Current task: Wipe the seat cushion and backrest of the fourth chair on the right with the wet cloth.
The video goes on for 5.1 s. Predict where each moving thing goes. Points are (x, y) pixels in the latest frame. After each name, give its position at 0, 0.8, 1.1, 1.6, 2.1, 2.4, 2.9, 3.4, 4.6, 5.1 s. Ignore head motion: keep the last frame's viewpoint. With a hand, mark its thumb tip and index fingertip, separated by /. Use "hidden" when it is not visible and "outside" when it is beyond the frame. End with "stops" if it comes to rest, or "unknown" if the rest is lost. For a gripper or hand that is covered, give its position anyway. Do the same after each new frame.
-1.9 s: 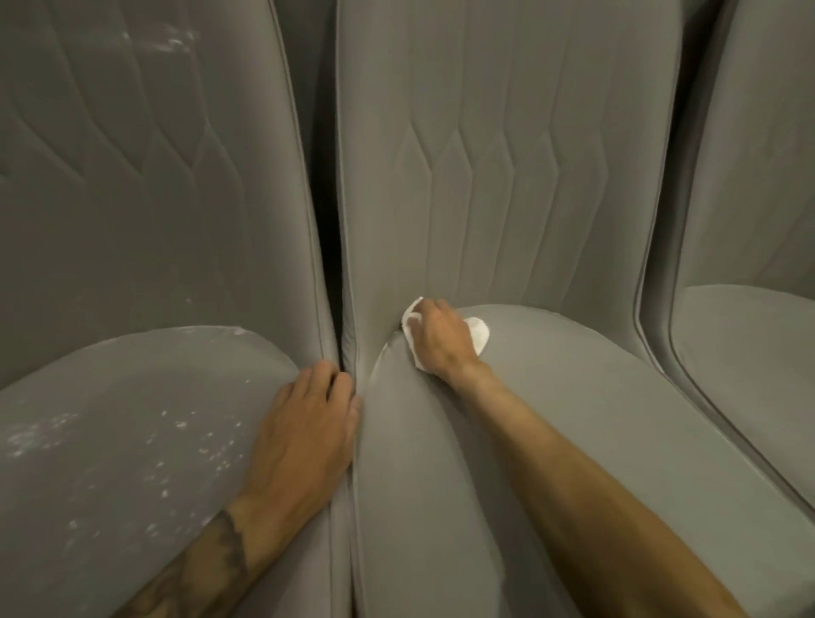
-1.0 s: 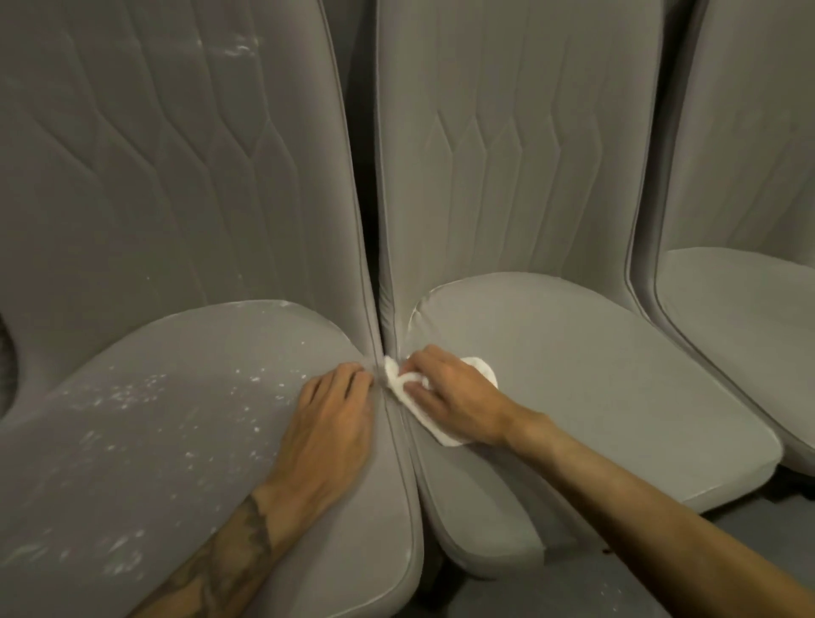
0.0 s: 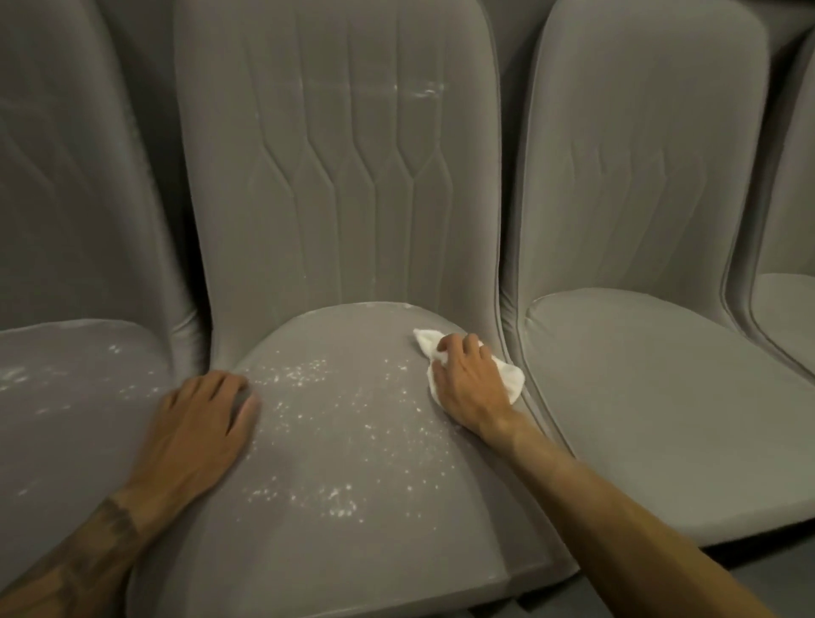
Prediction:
white cloth: (466, 370) (411, 355) (467, 362) (476, 377) (477, 383) (474, 385) (480, 399) (446, 361) (376, 354) (346, 349)
left hand: (251, 402)/(243, 401) (226, 408)/(236, 397) (228, 408)/(238, 397) (228, 410)/(239, 395) (228, 412)/(239, 395) (225, 411)/(236, 393) stops
right hand: (441, 357)/(445, 348) (383, 342)/(391, 334) (442, 345)/(449, 335) (451, 357)/(460, 347) (448, 365)/(459, 354) (447, 368)/(456, 355) (454, 376)/(462, 367) (419, 346)/(432, 337) (352, 342)/(361, 329) (319, 336)/(330, 323)

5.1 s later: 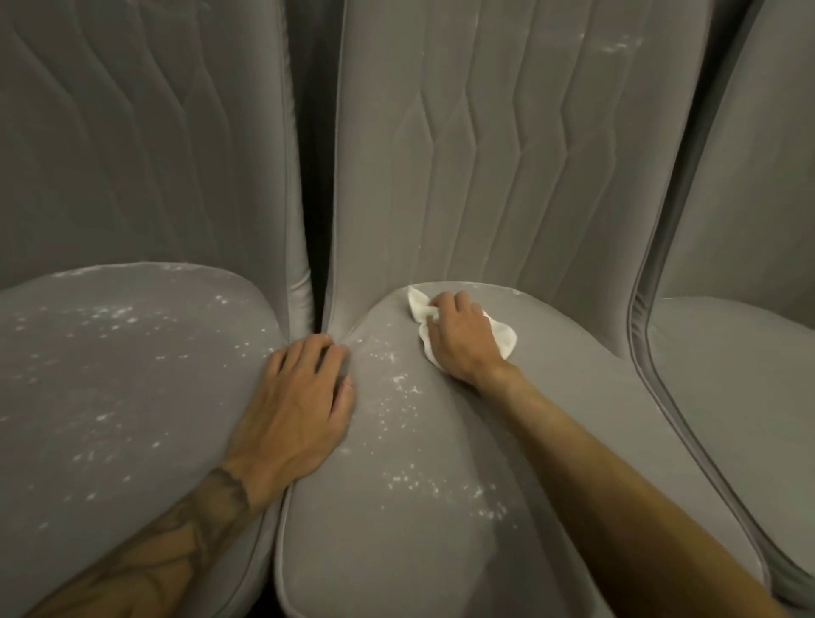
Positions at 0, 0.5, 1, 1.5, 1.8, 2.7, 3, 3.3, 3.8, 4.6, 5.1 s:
white cloth: (458, 331) (404, 339) (382, 380) (397, 373) (366, 406) (468, 399) (455, 420) (534, 395) (548, 411) (620, 420) (576, 472)
left hand: (343, 381)/(343, 365) (315, 392)/(309, 380) (286, 408)/(301, 377) (285, 409)/(299, 377) (287, 412)/(299, 384) (308, 394)/(300, 381) (313, 396)/(301, 386) (316, 397)/(302, 385) (316, 393)/(304, 379) stops
right hand: (432, 314)/(441, 301) (376, 331)/(381, 315) (352, 370)/(352, 357) (364, 365)/(363, 351) (331, 409)/(328, 396) (437, 395)/(432, 382) (417, 405)/(413, 388) (500, 378)/(503, 368) (506, 395)/(505, 379) (578, 397)/(585, 385) (535, 450)/(536, 435)

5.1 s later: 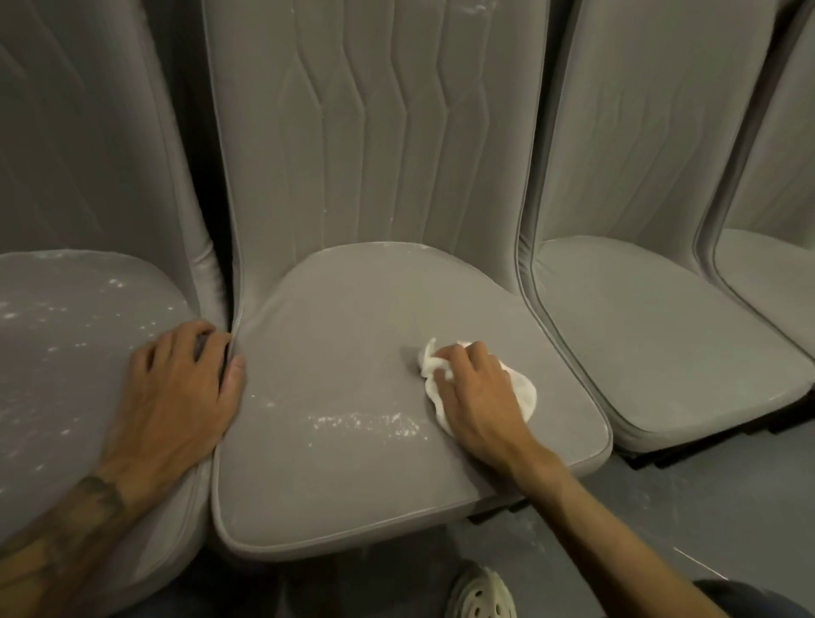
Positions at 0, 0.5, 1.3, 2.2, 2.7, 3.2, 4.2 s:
white cloth: (474, 387) (488, 403) (446, 416) (374, 372) (337, 332) (296, 330) (270, 416)
left hand: (231, 356)/(221, 347) (230, 358)/(217, 346) (230, 359)/(219, 350) (222, 359)/(219, 353) (217, 364)/(221, 353) (195, 378)/(199, 369) (190, 409)/(196, 385)
right hand: (439, 376)/(441, 365) (450, 393)/(451, 379) (403, 406)/(406, 390) (337, 370)/(337, 359) (299, 324)/(303, 311) (258, 320)/(259, 303) (224, 427)/(222, 414)

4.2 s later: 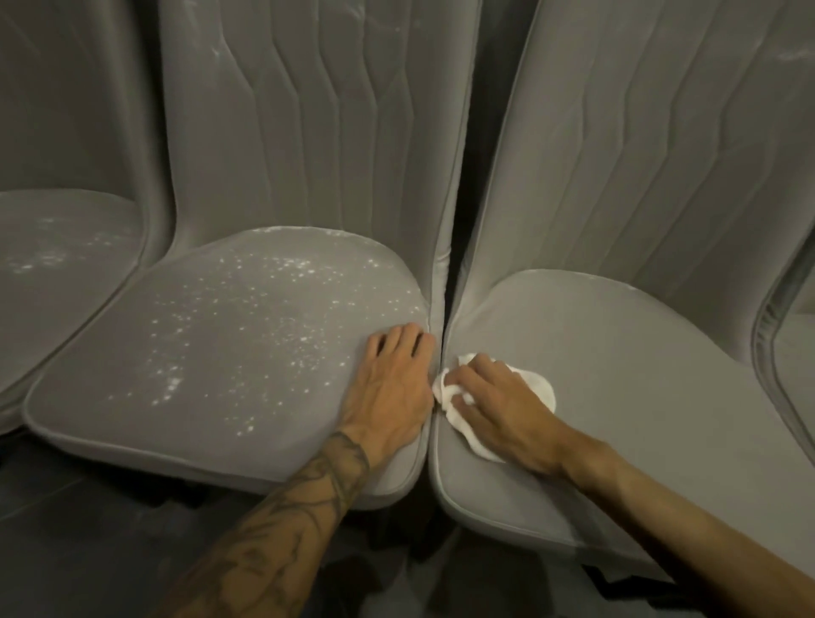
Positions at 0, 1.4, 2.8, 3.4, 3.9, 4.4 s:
white cloth: (490, 401) (594, 452) (736, 525) (576, 493) (485, 475) (518, 488)
left hand: (424, 373)/(427, 355) (423, 360)/(426, 350) (430, 358)/(427, 344) (422, 361)/(423, 350) stops
right hand: (455, 396)/(449, 386) (556, 436)/(547, 415) (682, 488)/(682, 465) (538, 477)/(540, 452) (449, 464)/(445, 440) (479, 468)/(472, 444)

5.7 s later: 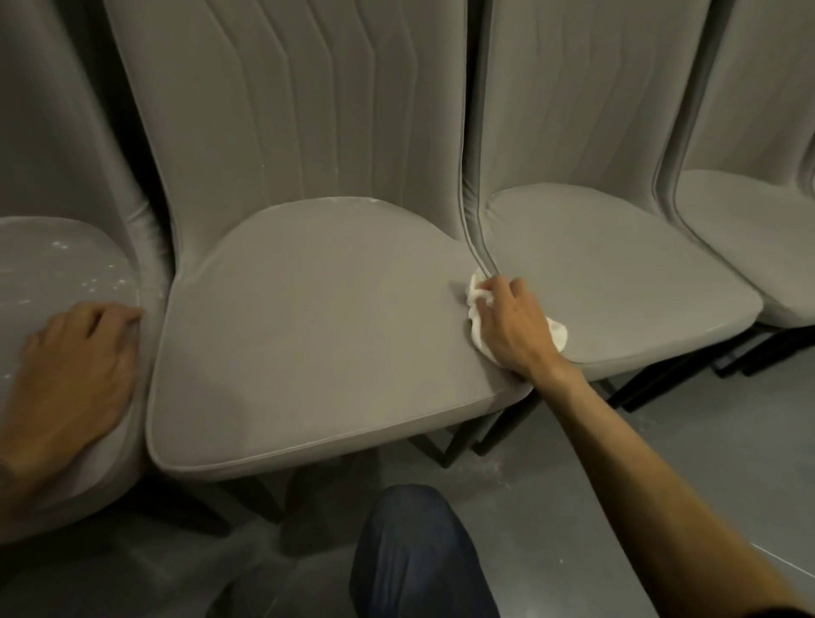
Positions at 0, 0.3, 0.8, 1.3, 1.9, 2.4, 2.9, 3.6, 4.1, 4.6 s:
white cloth: (509, 322) (522, 378) (435, 260) (410, 229) (379, 216) (374, 210) (351, 206) (343, 208) (334, 209) (263, 230)
left hand: (119, 337)/(118, 322) (126, 340)/(126, 325) (151, 301)/(150, 305) (196, 279)/(194, 273) (197, 282)/(198, 270) stops
right hand: (486, 303)/(490, 293) (490, 365)/(491, 354) (417, 229)/(428, 226) (395, 208)/(400, 206) (354, 198)/(360, 197) (356, 200)/(362, 194) (330, 198)/(330, 195) (329, 205)/(332, 196) (313, 200)/(318, 198) (244, 231)/(241, 224)

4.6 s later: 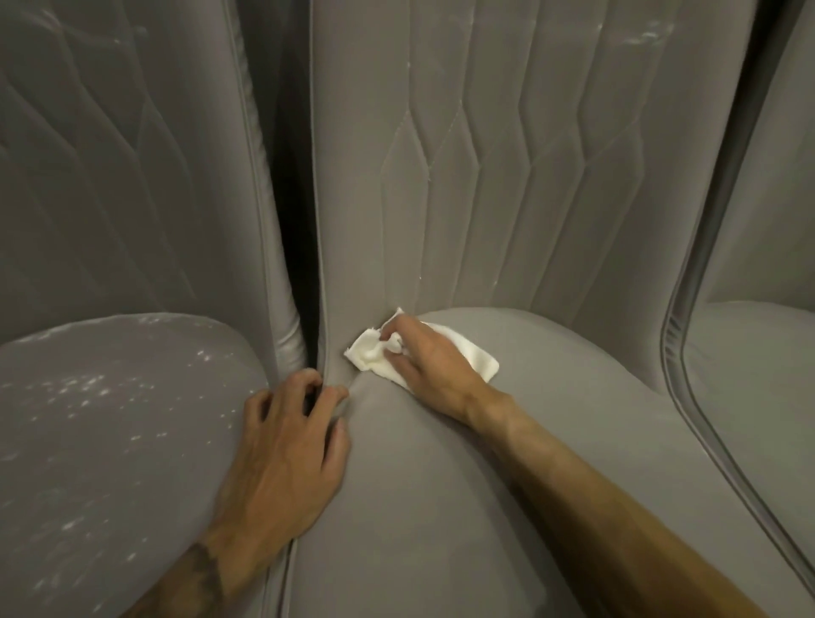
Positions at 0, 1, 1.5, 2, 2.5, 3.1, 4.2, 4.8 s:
white cloth: (414, 353) (397, 377) (350, 468) (381, 415) (393, 362) (616, 133) outside outside
left hand: (335, 424)/(336, 400) (291, 425)/(307, 400) (288, 430)/(283, 398) (287, 398)/(290, 376) (343, 236)/(316, 181) (359, 59)/outside (355, 67)/outside (354, 67)/outside
right hand: (393, 352)/(390, 343) (381, 361)/(384, 367) (314, 473)/(300, 457) (352, 396)/(347, 398) (368, 338)/(358, 329) (592, 123)/(619, 93) outside outside

